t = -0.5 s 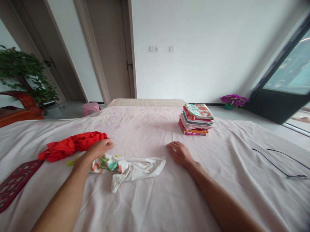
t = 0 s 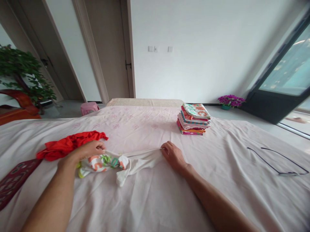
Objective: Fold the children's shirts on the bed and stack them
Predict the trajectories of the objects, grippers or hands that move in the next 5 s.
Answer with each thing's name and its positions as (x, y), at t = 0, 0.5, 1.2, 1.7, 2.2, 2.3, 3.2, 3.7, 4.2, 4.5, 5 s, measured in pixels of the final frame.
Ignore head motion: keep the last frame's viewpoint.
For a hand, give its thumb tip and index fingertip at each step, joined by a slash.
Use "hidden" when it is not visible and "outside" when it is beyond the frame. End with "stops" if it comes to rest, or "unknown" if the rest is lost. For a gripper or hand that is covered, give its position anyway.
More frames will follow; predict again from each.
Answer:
white printed shirt with yellow trim: (119, 164) (150, 153) (152, 149) (147, 136) (142, 115) (143, 120) (146, 143) stops
left hand: (107, 152)/(106, 151) (128, 144)/(127, 142) (127, 135)/(126, 134) (103, 120)/(101, 117) unknown
right hand: (163, 148)/(163, 149) (185, 139)/(184, 136) (187, 138)/(185, 133) (194, 120)/(191, 121) (182, 116)/(179, 114) (180, 124)/(177, 122) (187, 153)/(181, 151) (157, 134)/(156, 129) (141, 136)/(142, 130) (157, 131)/(160, 125) (156, 134)/(159, 127)

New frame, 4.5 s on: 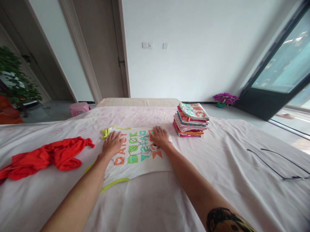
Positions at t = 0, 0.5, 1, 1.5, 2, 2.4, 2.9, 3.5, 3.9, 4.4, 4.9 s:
left hand: (123, 139)/(120, 133) (128, 143)/(126, 138) (124, 155)/(122, 145) (116, 163)/(115, 151) (115, 162)/(115, 151) stops
right hand: (151, 134)/(154, 128) (149, 138)/(152, 131) (160, 148)/(164, 139) (167, 149)/(170, 140) stops

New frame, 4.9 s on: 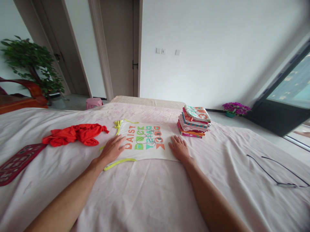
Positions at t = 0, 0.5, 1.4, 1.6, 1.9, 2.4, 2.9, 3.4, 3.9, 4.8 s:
left hand: (124, 145)/(126, 137) (103, 155)/(107, 155) (120, 139)/(121, 139) (122, 134)/(122, 129) (119, 143)/(122, 141) (128, 145)/(130, 137) (136, 150)/(136, 143) (129, 149)/(134, 147) (129, 150)/(131, 141) (117, 147)/(122, 146)
right hand: (171, 143)/(172, 138) (171, 143)/(172, 138) (171, 143)/(172, 138) (171, 143)/(172, 138) (171, 143)/(172, 138) (171, 143)/(172, 138) (171, 143)/(172, 137) (171, 143)/(172, 138) (171, 143)/(172, 138) (179, 161)/(169, 155)

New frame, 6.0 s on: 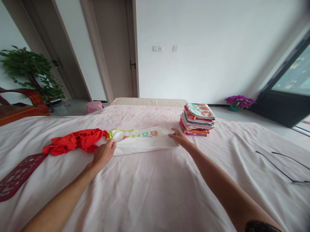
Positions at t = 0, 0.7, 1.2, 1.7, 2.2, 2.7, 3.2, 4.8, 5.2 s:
left hand: (115, 144)/(114, 146) (114, 150)/(112, 151) (127, 150)/(136, 147) (131, 155)/(132, 144) (132, 156)/(133, 144) (114, 137)/(117, 135) (115, 133)/(113, 131) (120, 138)/(120, 135) (117, 139)/(118, 138)
right hand: (169, 135)/(171, 129) (172, 138)/(171, 133) (167, 138)/(165, 131) (162, 146)/(161, 137) (156, 146)/(154, 136) (161, 144)/(160, 135) (161, 144)/(160, 135) (161, 128)/(158, 126) (166, 130)/(164, 130)

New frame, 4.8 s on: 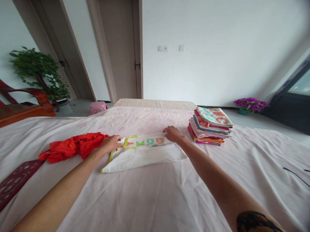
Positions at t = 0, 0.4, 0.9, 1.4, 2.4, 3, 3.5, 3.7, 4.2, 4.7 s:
white printed shirt with yellow trim: (144, 151) (146, 153) (148, 155) (149, 156) (148, 154) (152, 153) (148, 155) (147, 155) (142, 156) (138, 155)
left hand: (122, 144)/(122, 141) (118, 147)/(120, 145) (115, 150)/(118, 150) (116, 147)/(124, 148) (137, 157)/(135, 145) (136, 158)/(134, 146) (137, 164)/(141, 153) (137, 163)/(141, 153) (131, 156)/(134, 150) (129, 155)/(136, 148)
right hand: (167, 134)/(164, 132) (174, 137)/(171, 137) (178, 144)/(173, 145) (181, 145)/(172, 142) (168, 147)/(169, 139) (176, 146)/(181, 142) (173, 145)/(174, 146) (165, 142)/(165, 142) (143, 145)/(144, 150) (136, 155)/(139, 145)

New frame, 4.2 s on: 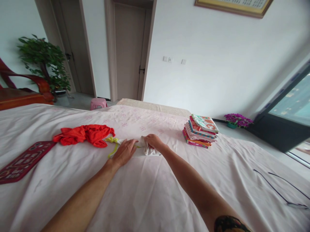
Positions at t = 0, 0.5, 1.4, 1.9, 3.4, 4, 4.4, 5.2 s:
white printed shirt with yellow trim: (144, 148) (140, 147) (152, 148) (154, 147) (155, 143) (155, 143) (158, 144) (158, 144)
left hand: (136, 146)/(138, 142) (135, 145)/(140, 140) (135, 147)/(142, 146) (139, 149)/(143, 145) (145, 149)/(144, 153) (147, 152)/(148, 143) (145, 153)/(145, 142) (134, 141)/(136, 138)
right hand: (146, 139)/(146, 143) (139, 147)/(141, 139) (167, 142)/(166, 141) (167, 138)/(167, 134) (144, 146)/(142, 138) (158, 142)/(157, 139) (151, 140)/(153, 144) (154, 143)/(153, 139)

